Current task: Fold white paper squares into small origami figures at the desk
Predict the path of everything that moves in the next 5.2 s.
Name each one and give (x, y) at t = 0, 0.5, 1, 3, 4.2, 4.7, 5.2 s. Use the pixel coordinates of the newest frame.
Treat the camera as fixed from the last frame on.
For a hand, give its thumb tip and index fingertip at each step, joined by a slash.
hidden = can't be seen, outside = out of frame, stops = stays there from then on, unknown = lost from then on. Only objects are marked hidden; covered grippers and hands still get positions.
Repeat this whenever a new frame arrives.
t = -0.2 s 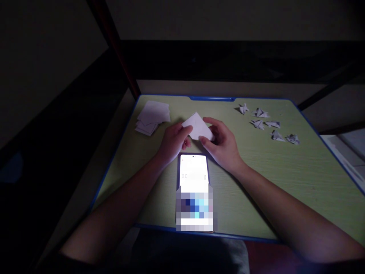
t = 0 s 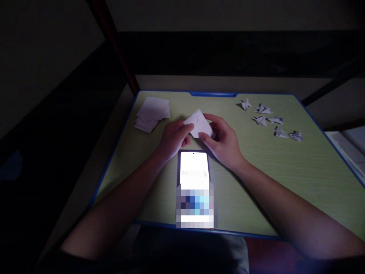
white paper square being folded: (199, 124) (199, 124) (206, 128) (206, 125) (205, 128) stops
left hand: (195, 125)/(189, 135) (197, 128)/(196, 134) (198, 133)/(197, 132) unknown
right hand: (199, 135)/(202, 117) (206, 125)/(205, 119) (219, 116)/(217, 126) (207, 123)/(207, 126) (205, 125)/(206, 128) stops

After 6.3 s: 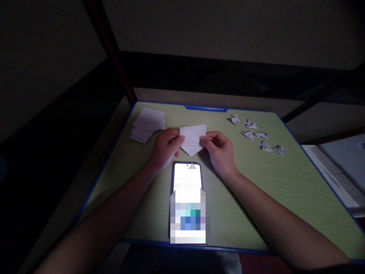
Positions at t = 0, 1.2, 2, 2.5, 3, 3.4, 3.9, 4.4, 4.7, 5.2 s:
white paper square being folded: (192, 139) (193, 141) (192, 150) stops
left hand: (184, 138)/(180, 141) (190, 141)/(187, 146) (189, 145)/(191, 143) (189, 145)/(189, 147) (191, 145)/(190, 146) (190, 146)/(190, 146) (191, 145)/(190, 148) (192, 146)/(192, 148) (190, 142)/(189, 146) (190, 143)/(190, 147)
right hand: (200, 137)/(204, 139) (195, 144)/(198, 140) (193, 147)/(195, 140) (202, 140)/(199, 147) (213, 131)/(201, 145) (194, 147)/(197, 147) (191, 148)/(196, 149) (191, 148)/(197, 141) (192, 145)/(194, 144) (193, 146)/(195, 144)

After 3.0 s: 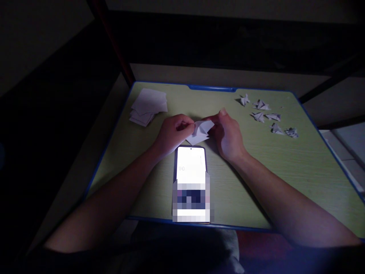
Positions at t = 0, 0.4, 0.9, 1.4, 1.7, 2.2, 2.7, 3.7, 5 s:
right hand: (220, 109)/(206, 126) (199, 128)/(201, 128) (195, 129)/(201, 130) (195, 129)/(202, 122) (196, 126)/(199, 125) (197, 127)/(199, 125) (199, 124)/(200, 125) (196, 126)/(200, 128) (201, 123)/(197, 123)

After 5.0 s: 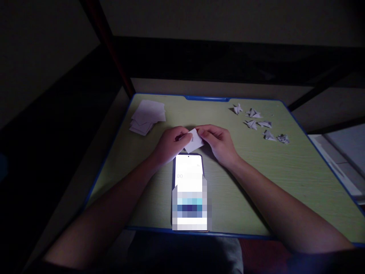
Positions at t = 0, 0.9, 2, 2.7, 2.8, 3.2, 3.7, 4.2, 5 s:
right hand: (197, 132)/(194, 133) (192, 137)/(194, 131) (190, 144)/(193, 132) (194, 135)/(195, 136) (195, 135)/(195, 136) (196, 136)/(199, 136) (196, 133)/(200, 137) (194, 134)/(198, 137) (194, 136)/(197, 138)

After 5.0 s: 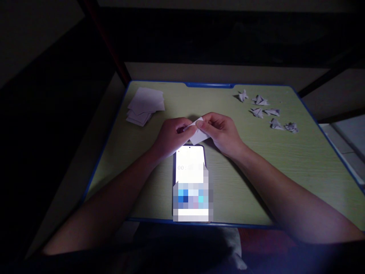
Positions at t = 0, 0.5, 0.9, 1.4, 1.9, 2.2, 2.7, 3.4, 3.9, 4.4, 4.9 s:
white paper square being folded: (198, 132) (195, 125) (199, 126) (199, 125) (199, 127) (199, 130) (196, 136) (194, 136) (195, 136) (195, 135) (201, 132)
left hand: (195, 127)/(192, 136) (192, 124)/(189, 132) (194, 125)/(190, 130) (194, 124)/(190, 131) (193, 123)/(189, 129) (193, 126)/(190, 129) (195, 125)/(192, 130) (195, 123)/(191, 129) (195, 122)/(190, 130) (194, 122)/(190, 131) (197, 129)/(193, 135)
right hand: (195, 124)/(199, 127) (193, 126)/(197, 127) (193, 125)/(197, 129) (194, 125)/(197, 130) (194, 127)/(199, 131) (194, 125)/(198, 131) (190, 134)/(200, 139) (192, 130)/(200, 135) (193, 130)/(199, 134) (192, 129)/(198, 132) (199, 122)/(201, 127)

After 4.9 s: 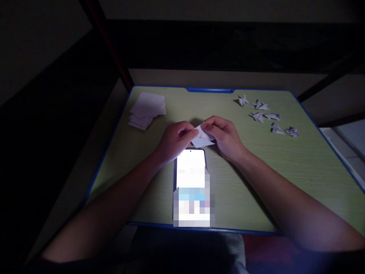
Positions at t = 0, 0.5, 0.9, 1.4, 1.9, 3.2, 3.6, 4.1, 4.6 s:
white paper square being folded: (201, 136) (200, 141) (197, 140) (200, 138) (202, 142) (202, 135) (201, 133) (203, 131) (199, 127)
left hand: (198, 133)/(194, 139) (197, 135)/(194, 141) (195, 132)/(191, 140) (196, 131)/(193, 136) (197, 133)/(195, 138) (195, 130)/(193, 134) (194, 127)/(192, 131) (196, 128)/(192, 132) (193, 123)/(188, 130)

